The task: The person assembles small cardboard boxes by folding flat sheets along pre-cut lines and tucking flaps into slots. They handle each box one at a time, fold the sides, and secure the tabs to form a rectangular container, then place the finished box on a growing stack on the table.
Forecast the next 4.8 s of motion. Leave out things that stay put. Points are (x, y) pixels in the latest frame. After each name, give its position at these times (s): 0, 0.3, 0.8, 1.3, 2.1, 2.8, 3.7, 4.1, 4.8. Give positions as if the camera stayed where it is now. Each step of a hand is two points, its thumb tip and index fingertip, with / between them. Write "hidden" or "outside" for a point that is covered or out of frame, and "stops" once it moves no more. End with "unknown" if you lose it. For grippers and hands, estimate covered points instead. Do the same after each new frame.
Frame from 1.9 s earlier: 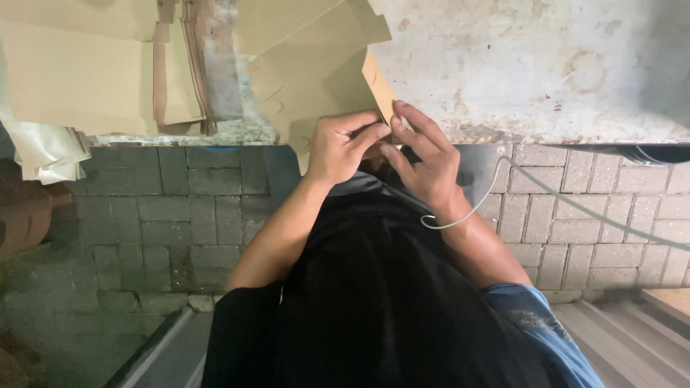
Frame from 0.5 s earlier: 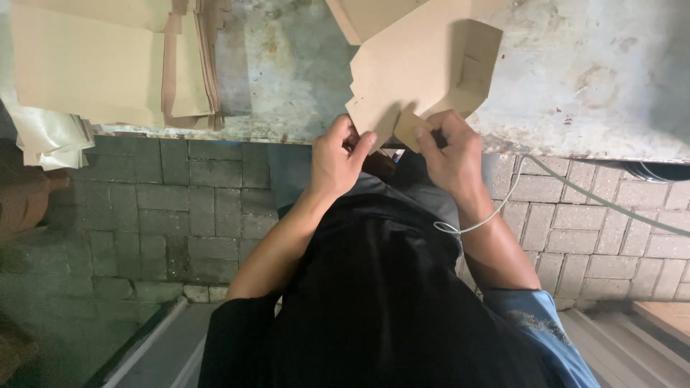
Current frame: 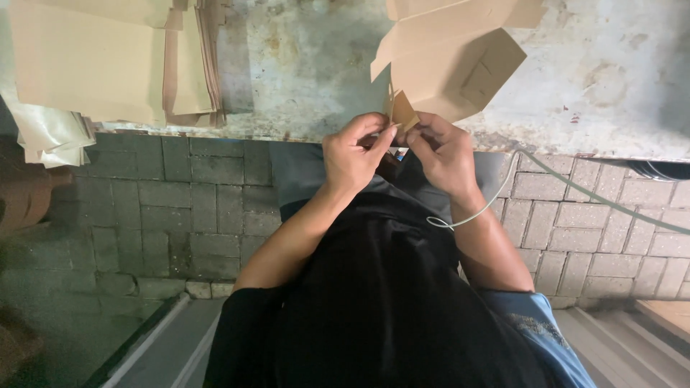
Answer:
brown cardboard box: (453, 45) (474, 53) (461, 50) (422, 47) (391, 47) (395, 42) (384, 83) (374, 56) (415, 82)
left hand: (395, 126)/(389, 118) (396, 133)/(398, 134) (400, 127)/(400, 125) (380, 118)/(368, 90) (452, 28)/(423, 53) (426, 62)/(418, 61) (425, 92)/(417, 93) (442, 80)/(438, 67) (410, 81)/(401, 73)
right hand: (410, 132)/(406, 124) (405, 135)/(406, 119) (398, 137)/(395, 122) (473, 114)/(486, 98) (446, 114)/(467, 57) (455, 82)/(452, 88) (442, 89)/(440, 97) (428, 94)/(441, 81) (461, 76)/(456, 77)

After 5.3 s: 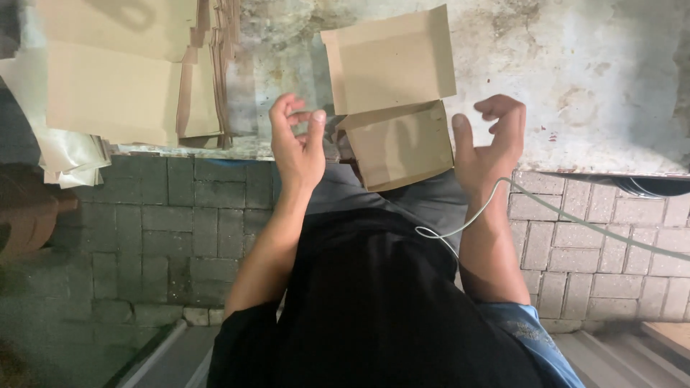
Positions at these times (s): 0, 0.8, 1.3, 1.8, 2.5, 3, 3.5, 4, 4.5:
brown cardboard box: (392, 106) (464, 102) (455, 101) (469, 130) (454, 136) (452, 135) (429, 104) (368, 67) (388, 89)
left hand: (323, 112)/(296, 93) (376, 148)/(393, 148) (395, 118)/(394, 122) (407, 120)/(405, 124) (399, 130)/(404, 133) (408, 138)/(420, 122) (367, 99)/(373, 84) (313, 83)/(323, 65) (336, 90)/(348, 90)
right hand: (455, 115)/(470, 108) (431, 124)/(430, 144) (417, 118)/(419, 137) (389, 119)/(401, 118) (415, 124)/(418, 121) (419, 123)/(422, 120) (432, 126)/(435, 121) (519, 188)/(474, 189) (452, 99)/(453, 62)

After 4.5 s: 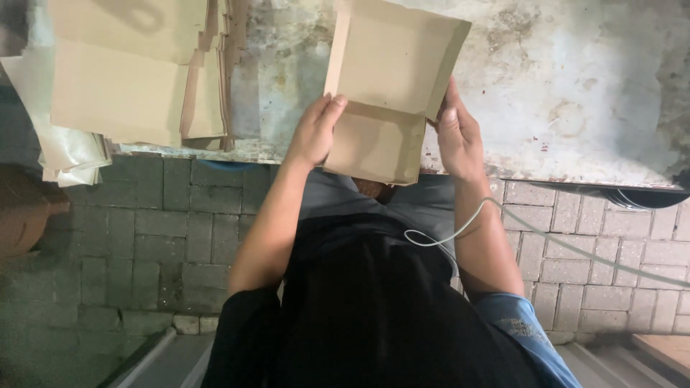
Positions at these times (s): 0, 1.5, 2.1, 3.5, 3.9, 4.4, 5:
brown cardboard box: (388, 97) (379, 95) (370, 100) (359, 104) stops
left hand: (339, 97)/(350, 97) (430, 116)/(434, 118) (430, 129)/(431, 130) (412, 129)/(407, 138) (411, 129)/(407, 138) (419, 135)/(417, 139) (414, 128)/(417, 127)
right hand: (450, 108)/(450, 74) (446, 129)/(450, 122) (446, 126)/(442, 127) (432, 130)/(429, 135) (431, 131)/(428, 134) (428, 130)/(426, 128) (409, 131)/(415, 128)

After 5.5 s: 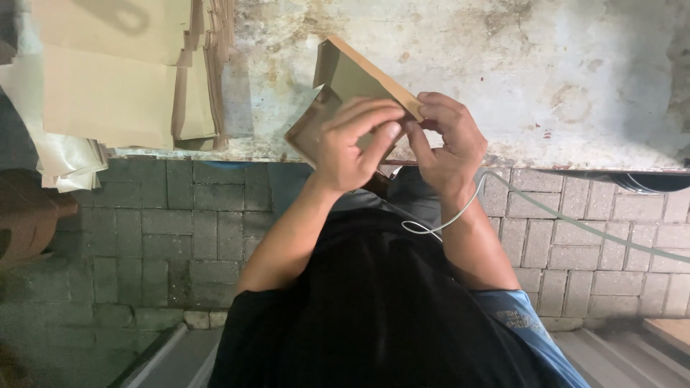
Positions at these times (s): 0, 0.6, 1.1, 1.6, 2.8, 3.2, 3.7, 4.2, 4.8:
brown cardboard box: (347, 92) (389, 76) (437, 77) (427, 71) (417, 67) (420, 66) (415, 64) (411, 68) (409, 85)
left hand: (391, 118)/(402, 116) (365, 99)/(360, 74) (398, 137)/(410, 123) (408, 136)/(412, 136) (399, 127)/(404, 130) (400, 127)/(405, 128) (394, 120)/(397, 121) (399, 130)/(394, 121) (391, 130)/(394, 111)
right hand: (409, 118)/(423, 108) (429, 138)/(439, 125) (436, 132)/(440, 119) (423, 134)/(449, 131) (408, 129)/(418, 128) (411, 132)/(420, 132) (398, 128)/(404, 128) (411, 121)/(408, 114) (404, 116)/(403, 118)

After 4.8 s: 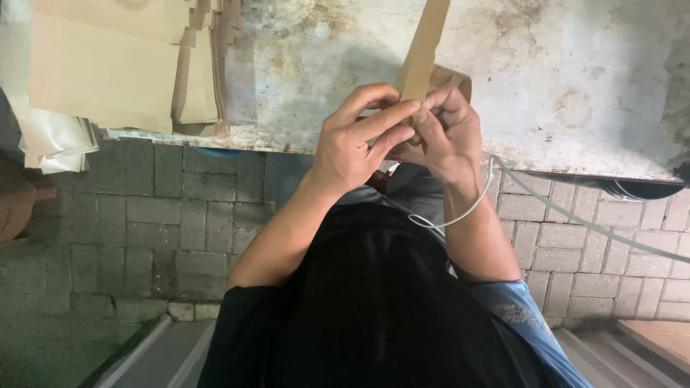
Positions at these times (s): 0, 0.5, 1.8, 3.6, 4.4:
brown cardboard box: (429, 78) (416, 93) (376, 52) hidden hidden
stained cardboard sheet: (106, 45) (106, 45) (106, 45) (106, 45) (95, 60)
left hand: (410, 123)/(416, 102) (391, 117)/(396, 116) (358, 106)/(366, 98) (200, 94)/(163, 74) (156, 83)/(158, 79)
right hand: (419, 110)/(417, 112) (410, 105)/(419, 103) (366, 111)/(378, 95) unknown

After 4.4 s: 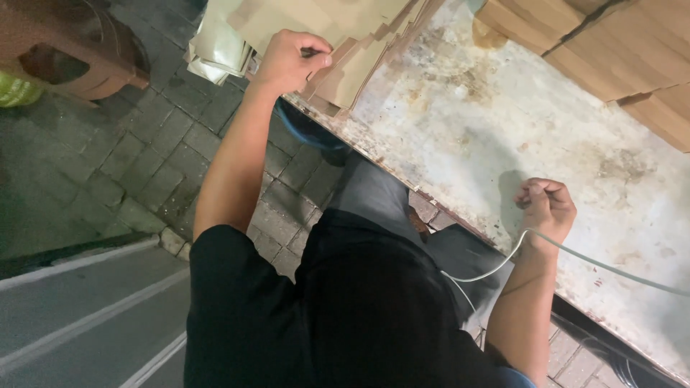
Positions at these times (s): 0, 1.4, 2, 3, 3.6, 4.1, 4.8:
flat die-cut cardboard sheet: hidden (358, 51) (482, 170) (497, 164) (482, 157) (480, 147) (495, 164)
stained cardboard sheet: (313, 22) outside (333, 23) stops
left hand: (330, 59)/(332, 57) (285, 37)/(288, 40) (413, 122)/(417, 125) (469, 226)/(455, 230) (470, 219)/(475, 223) (483, 230)/(488, 218) (490, 210)/(511, 206)
right hand: (536, 184)/(533, 186) (347, 99)/(342, 77) (611, 200)/(566, 153) (493, 236)/(508, 227) (479, 230)/(498, 222) (486, 231)/(505, 222) (497, 225)/(503, 233)

